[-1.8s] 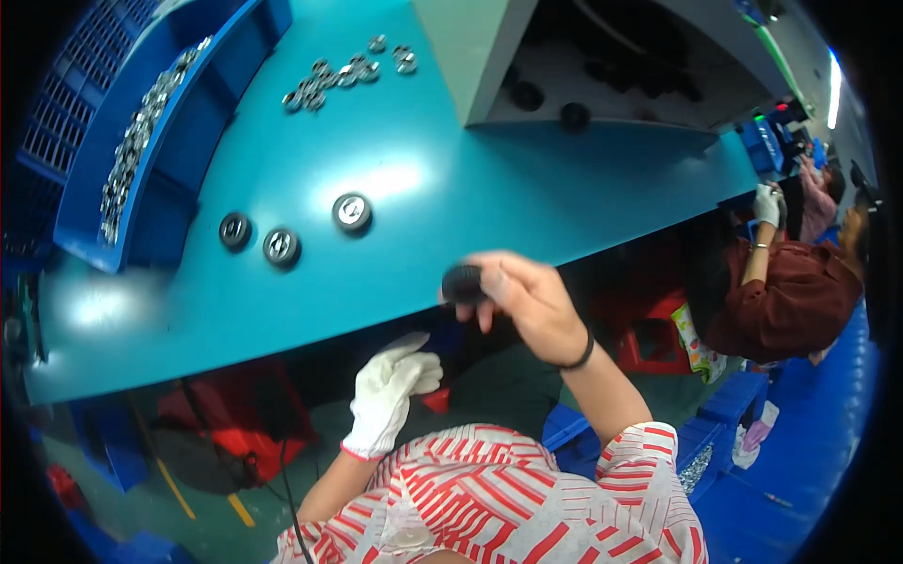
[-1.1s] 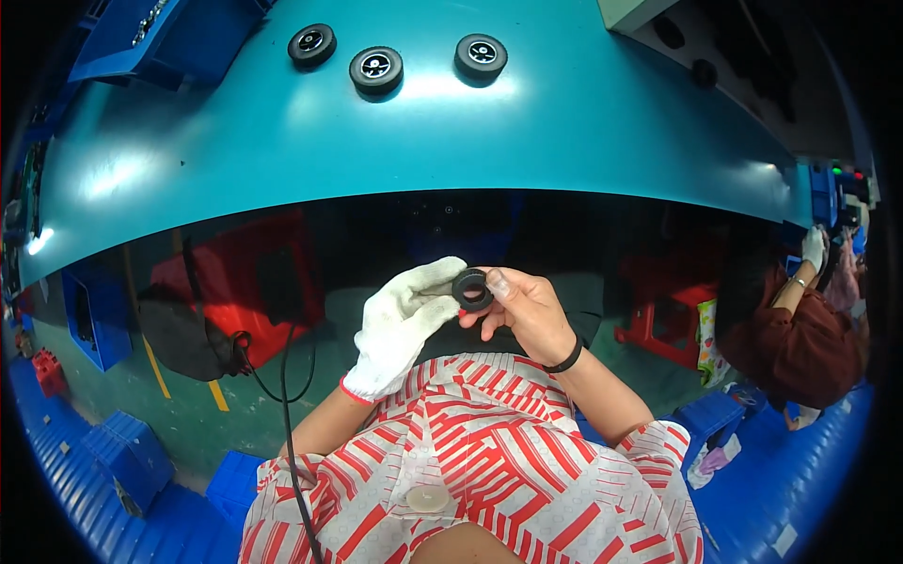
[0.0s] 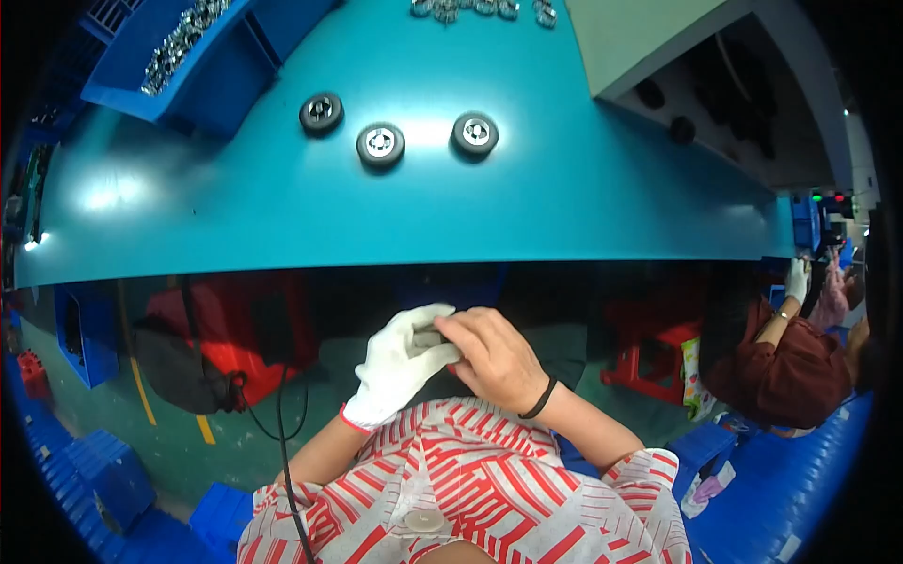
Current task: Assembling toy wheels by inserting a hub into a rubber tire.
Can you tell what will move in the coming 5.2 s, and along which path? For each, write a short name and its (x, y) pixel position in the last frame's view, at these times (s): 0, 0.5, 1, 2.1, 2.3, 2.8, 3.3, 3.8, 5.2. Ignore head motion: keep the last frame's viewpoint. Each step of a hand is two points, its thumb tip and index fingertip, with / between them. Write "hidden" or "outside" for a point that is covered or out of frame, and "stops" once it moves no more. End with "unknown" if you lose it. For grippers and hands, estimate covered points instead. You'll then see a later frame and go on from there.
black rubber tire: hidden (447, 316) (440, 307) (460, 330) (462, 354) (453, 371) hidden hidden (471, 359)
chrome wheel hub: (508, 8) (503, 27) (497, 46) (507, 318) (487, 354) (478, 372) (475, 384) (476, 382) (477, 359)
left hand: (455, 353)/(445, 310) (444, 332)/(451, 298) (433, 313)/(445, 284) (447, 322)/(466, 304) (452, 348)/(469, 331) (467, 373)/(469, 363) (467, 380)/(475, 376) (466, 383)/(475, 379) (468, 355)/(474, 341)
right hand: (467, 355)/(445, 319) (469, 47)/(477, 33) (499, 45)/(495, 33) (516, 327)/(502, 306) (494, 361)/(484, 343) (478, 386)/(473, 363) (484, 392)/(475, 376) (485, 386)/(477, 375) (484, 374)/(481, 345)

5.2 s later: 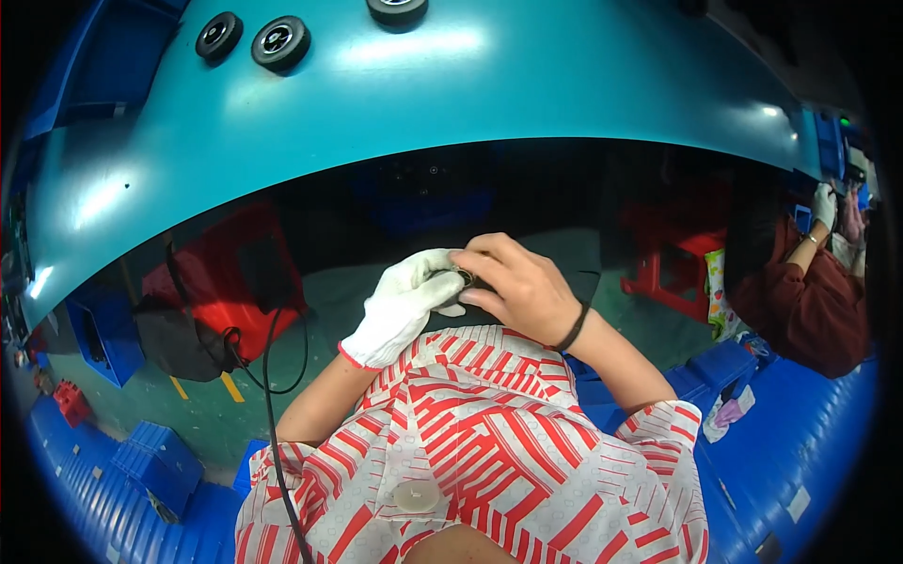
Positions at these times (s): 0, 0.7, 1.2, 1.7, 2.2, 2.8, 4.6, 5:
black rubber tire: (460, 278) (441, 270) (440, 267) (439, 267) (440, 267) (442, 259) (443, 264) (444, 256)
chrome wheel hub: (464, 278) (456, 270) (453, 275) (447, 274) (443, 274) (444, 264) hidden (445, 259)
left hand: (456, 273)/(464, 255) (405, 244)/(450, 229) (434, 263)/(453, 233) (462, 281)/(432, 226) (450, 275)/(442, 252) (454, 268)/(444, 235) (459, 270)/(439, 230) (449, 265)/(438, 229)
right hand: (477, 295)/(468, 260) (464, 288)/(466, 257) (457, 289)/(456, 266) (460, 281)/(453, 248) (461, 279)/(446, 245) (460, 277)/(451, 238) (446, 286)/(441, 249) (450, 284)/(449, 237)

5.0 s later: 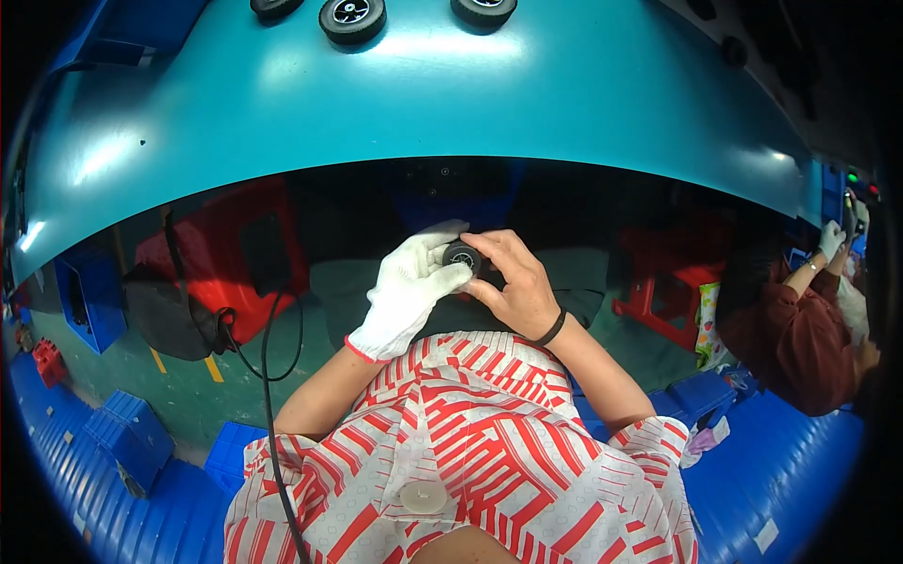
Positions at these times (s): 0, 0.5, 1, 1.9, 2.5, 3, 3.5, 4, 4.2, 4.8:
left hand: (467, 269)/(457, 232) (457, 257)/(459, 231) (459, 258)/(454, 230) (454, 257)/(454, 232) (460, 253)/(456, 228) (419, 252)/(412, 221) (456, 277)/(449, 238) (457, 277)/(456, 243) (453, 269)/(455, 239) (451, 262)/(462, 243)
right hand: (464, 288)/(470, 241) (470, 286)/(462, 237) (452, 287)/(461, 243) (456, 281)/(460, 240) (466, 272)/(470, 231) (507, 249)/(461, 254) (479, 264)/(458, 250) (476, 267)/(466, 251) (473, 283)/(471, 244) (462, 288)/(468, 244)

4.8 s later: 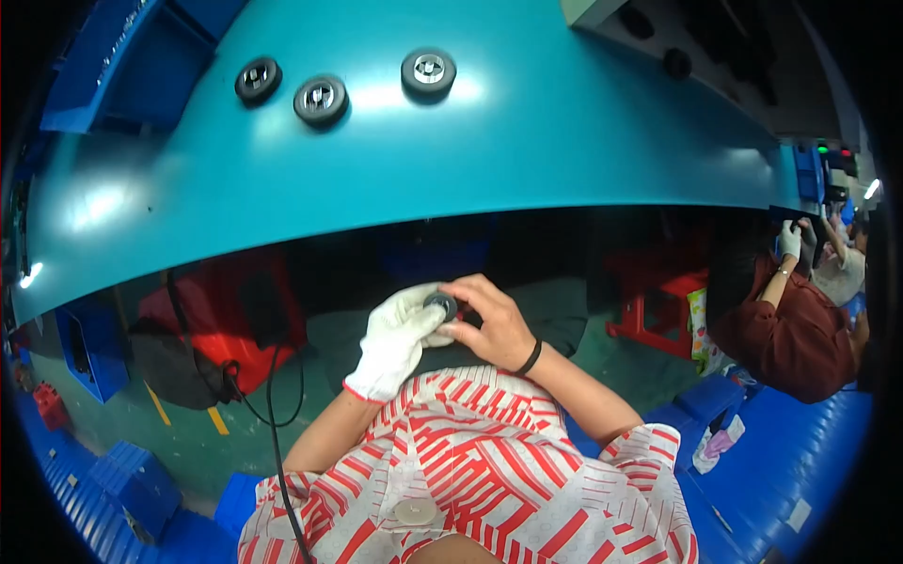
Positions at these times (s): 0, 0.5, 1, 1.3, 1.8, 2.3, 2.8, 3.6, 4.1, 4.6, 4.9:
black rubber tire: (440, 306) (399, 166) (384, 144) (374, 129) (355, 102) stops
chrome wheel hub: (439, 306) (390, 169) (379, 140) (372, 122) (362, 93) stops
black rubber tire: (676, 63) (676, 63) (671, 72) (625, 91) (421, 253) (441, 299) (455, 286) (450, 287) (436, 296) (443, 301) (449, 300)
chrome wheel hub: hidden outside outside outside outside (507, 76) (498, 281) (480, 281) (448, 324) (453, 307) (456, 301)
black toy wheel with chrome hub: (427, 73) (427, 73) (435, 73) (368, 54) (362, 59) stops
left hand: (435, 306)/(444, 288) (460, 301)/(434, 228) (429, 145)/(472, 89) (398, 121)/(406, 58) (424, 268)/(439, 228) (443, 303)/(457, 279) (435, 276)/(459, 258) (439, 285)/(456, 262) (441, 285)/(451, 266) (445, 288)/(456, 273) (439, 294)/(455, 274)
right hand: (447, 329)/(449, 288) (403, 207)/(422, 137) (656, 82)/(674, 58) (611, 111)/(626, 65) (451, 167)/(436, 99) outside (511, 287)/(497, 264) (490, 294)/(479, 265) (465, 335)/(451, 311) (471, 312)/(464, 291) (475, 303)/(469, 287)

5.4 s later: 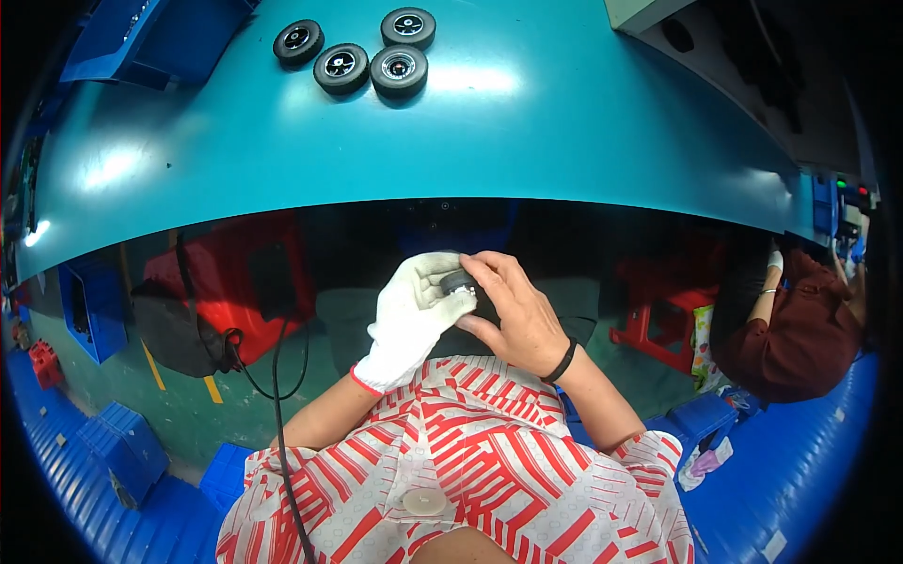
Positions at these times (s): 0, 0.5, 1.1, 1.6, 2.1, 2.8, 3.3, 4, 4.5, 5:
black rubber tire: (457, 285) (458, 281) (454, 276) (468, 278) (464, 285) (467, 289) (476, 275) (463, 273) (468, 292) (465, 288)
chrome wheel hub: (463, 292) hidden hidden (469, 278) (467, 281) (465, 286) (475, 273) (465, 273) (472, 292) (467, 287)
right hand: (477, 311)/(472, 265) (472, 297)/(472, 270) (469, 293)/(467, 260) (464, 299)/(481, 262) (463, 303)/(467, 266) (467, 301)/(470, 267) (470, 298)/(483, 254) (476, 270)/(465, 257) (474, 278)/(466, 269) (474, 269)/(466, 266)

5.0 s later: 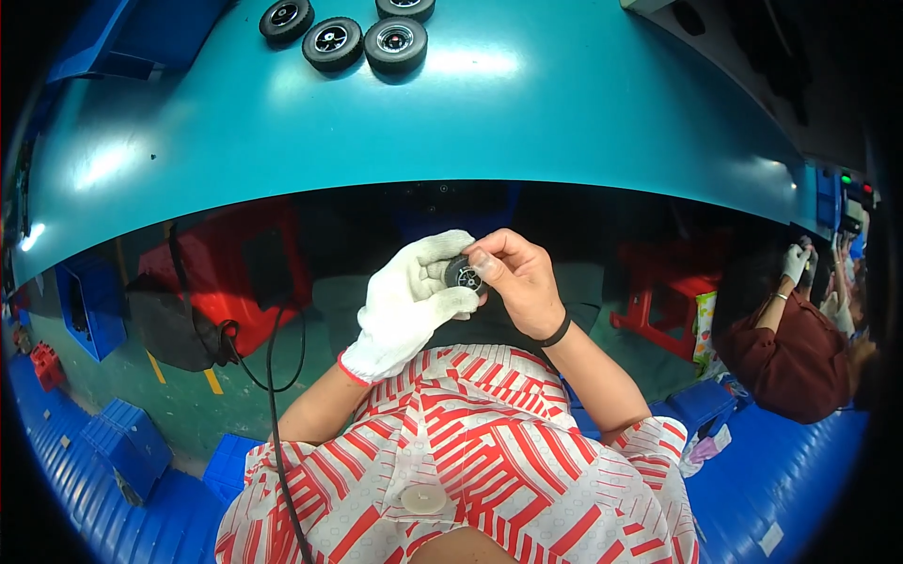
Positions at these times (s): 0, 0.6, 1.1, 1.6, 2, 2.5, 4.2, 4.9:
black rubber tire: (467, 275) (452, 268) (452, 267) (461, 262) (462, 263) (466, 252) (480, 256) hidden
chrome wheel hub: (470, 276) (455, 267) (459, 266) (464, 265) (465, 266) (468, 252) (482, 259) hidden
left hand: (471, 288)/(459, 240) (459, 273)/(454, 241) (460, 270)/(456, 240) (460, 275)/(450, 238) (450, 267)/(443, 233) (459, 270)/(447, 237) (408, 242)/(429, 240) (405, 235)/(415, 217)
right hand: (476, 255)/(467, 252) (459, 294)/(459, 243) (458, 288)/(463, 248) (465, 291)/(465, 241) (461, 284)/(466, 239) (478, 259)/(474, 229) (508, 236)/(469, 253) (485, 225)/(471, 221)

